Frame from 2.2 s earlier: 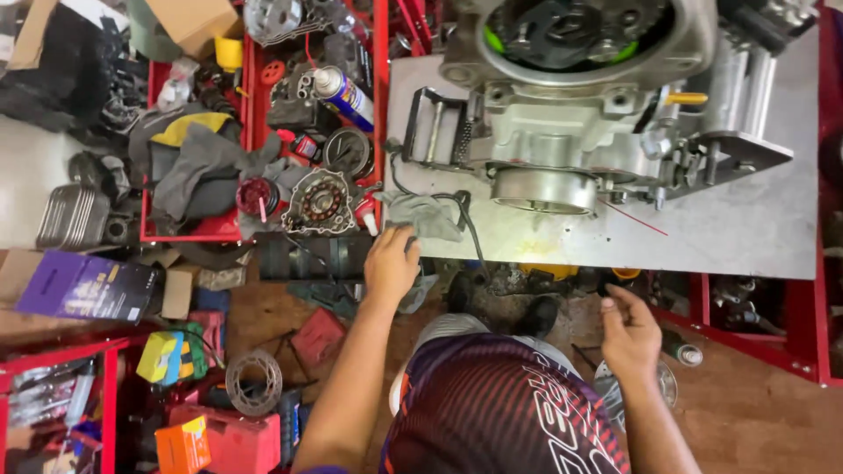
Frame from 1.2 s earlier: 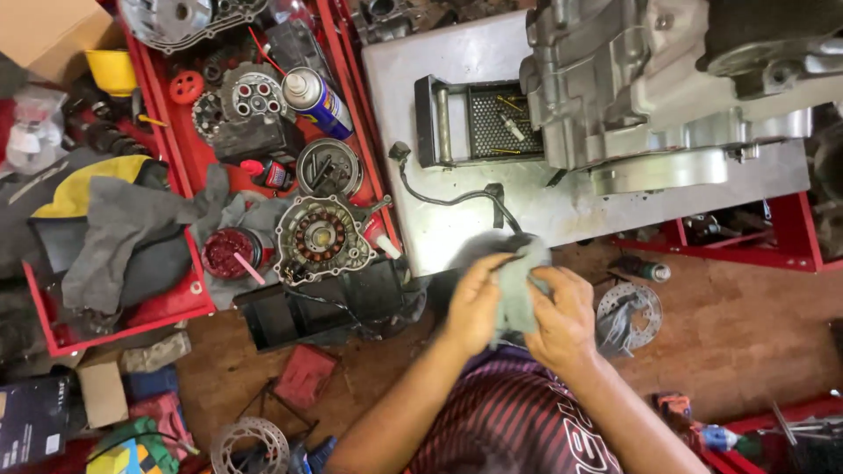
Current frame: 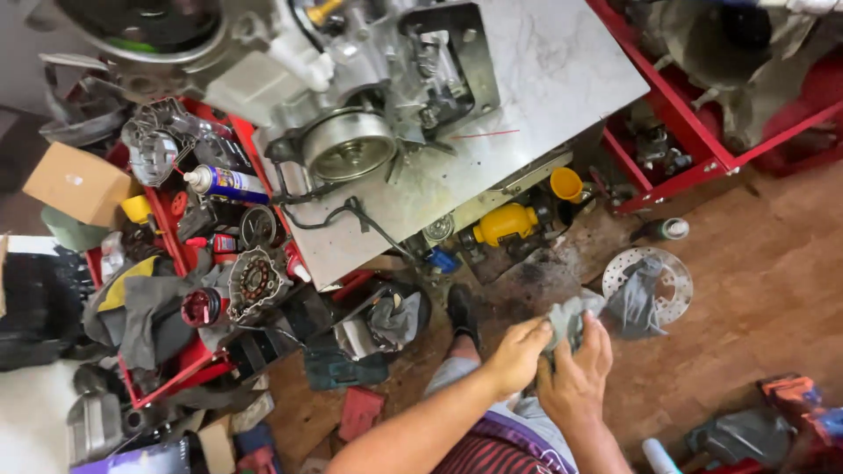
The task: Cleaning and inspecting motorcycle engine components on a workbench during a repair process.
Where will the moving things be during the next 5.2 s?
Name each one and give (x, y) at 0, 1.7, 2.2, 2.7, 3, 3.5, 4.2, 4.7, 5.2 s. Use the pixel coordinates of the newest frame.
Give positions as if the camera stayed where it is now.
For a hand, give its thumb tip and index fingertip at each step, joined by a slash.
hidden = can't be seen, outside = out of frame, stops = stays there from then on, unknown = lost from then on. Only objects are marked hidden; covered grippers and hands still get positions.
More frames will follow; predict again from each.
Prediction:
small light grey rag: (570, 320) (542, 102) (542, 102) (542, 102) hidden hidden hidden hidden hidden
left hand: (549, 324)/(565, 326) (531, 286)/(534, 272) (633, 334)/(623, 327) (811, 262)/(793, 259) outside outside outside outside outside

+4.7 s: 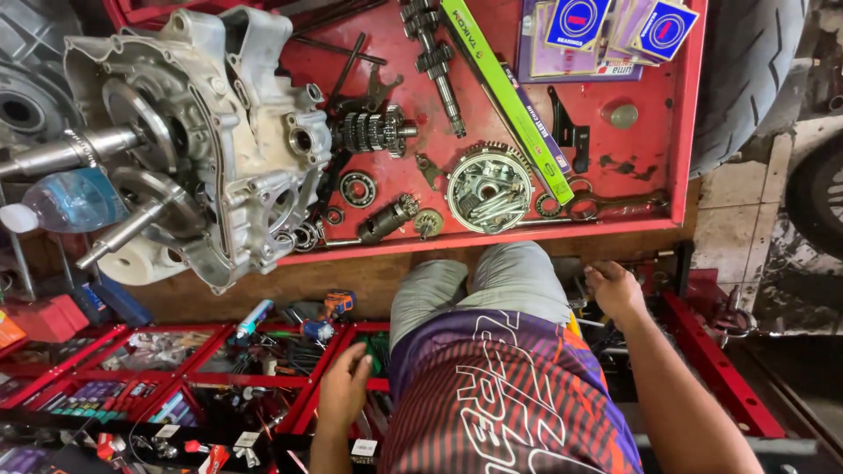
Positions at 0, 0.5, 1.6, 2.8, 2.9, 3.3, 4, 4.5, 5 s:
left hand: (367, 358)/(364, 344) (409, 283)/(402, 266) (501, 225)/(474, 196) (463, 237)/(455, 223) (461, 244)/(457, 232) (454, 246)/(452, 239) (451, 206)/(456, 193) (452, 207)/(458, 194) (452, 218)/(455, 195)
right hand: (589, 272)/(587, 272) (593, 287)/(595, 285) (596, 284)/(599, 281) (599, 288)/(602, 281) (596, 281)/(596, 274) (558, 236)/(564, 215) (501, 213)/(504, 195) (512, 187)/(504, 183) (512, 184)/(511, 177)

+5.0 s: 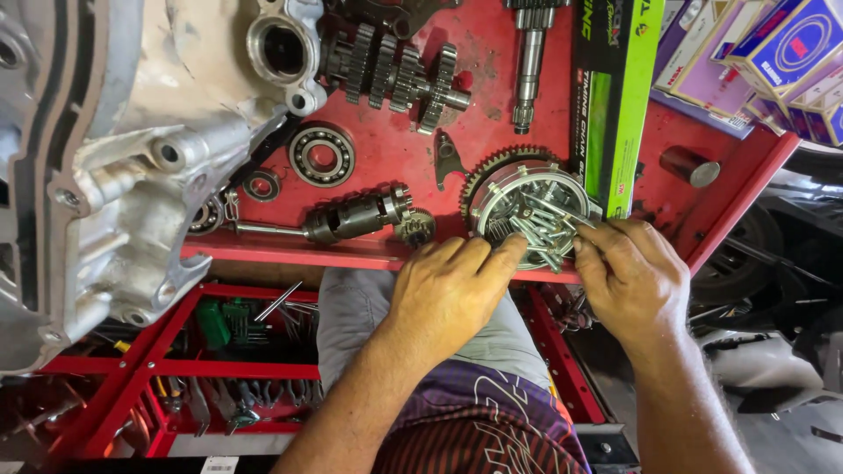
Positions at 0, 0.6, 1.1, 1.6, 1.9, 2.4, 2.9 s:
left hand: (501, 266)/(519, 239) (486, 259)/(486, 243) (520, 258)/(523, 230) (504, 269)/(506, 232) (422, 309)/(421, 269) (261, 323)/(244, 291) (101, 106)/(60, 68)
right hand: (581, 235)/(584, 226) (593, 236)/(585, 234) (621, 283)/(616, 275) (637, 295)/(640, 287) (716, 290)/(763, 262) (674, 241)/(685, 250) (715, 268)/(768, 241)

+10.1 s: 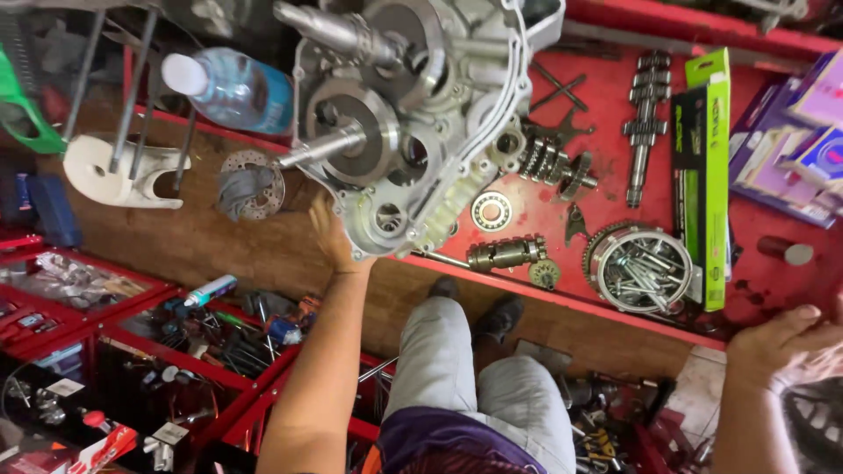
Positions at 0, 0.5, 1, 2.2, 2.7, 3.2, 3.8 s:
left hand: (381, 208)/(347, 190) (353, 200)/(347, 192) (395, 247)/(390, 235) (491, 250)/(488, 236) (376, 268)/(370, 243) (385, 262)/(381, 239) (345, 195)/(344, 187)
right hand: (816, 313)/(829, 312) (829, 295)/outside outside unknown

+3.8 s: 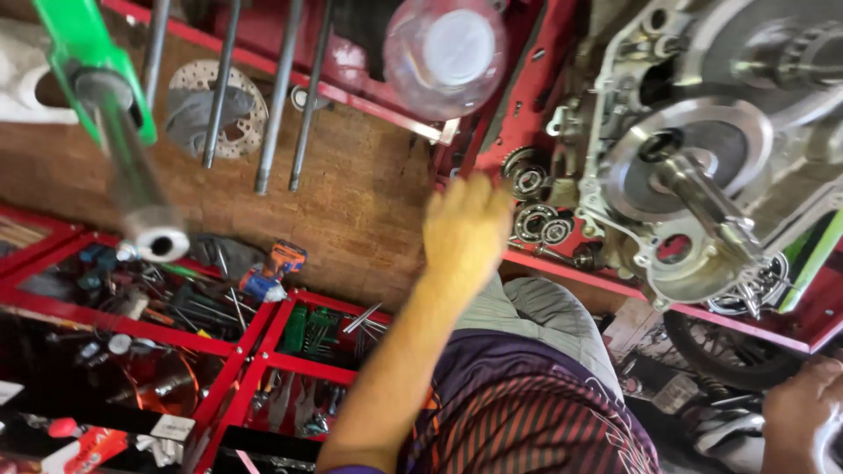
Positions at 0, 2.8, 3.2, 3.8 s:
small metal bolt: hidden hidden (255, 367) outside
left hand: (501, 199)/(499, 188) (453, 188)/(462, 190) (221, 375)/(244, 333) outside

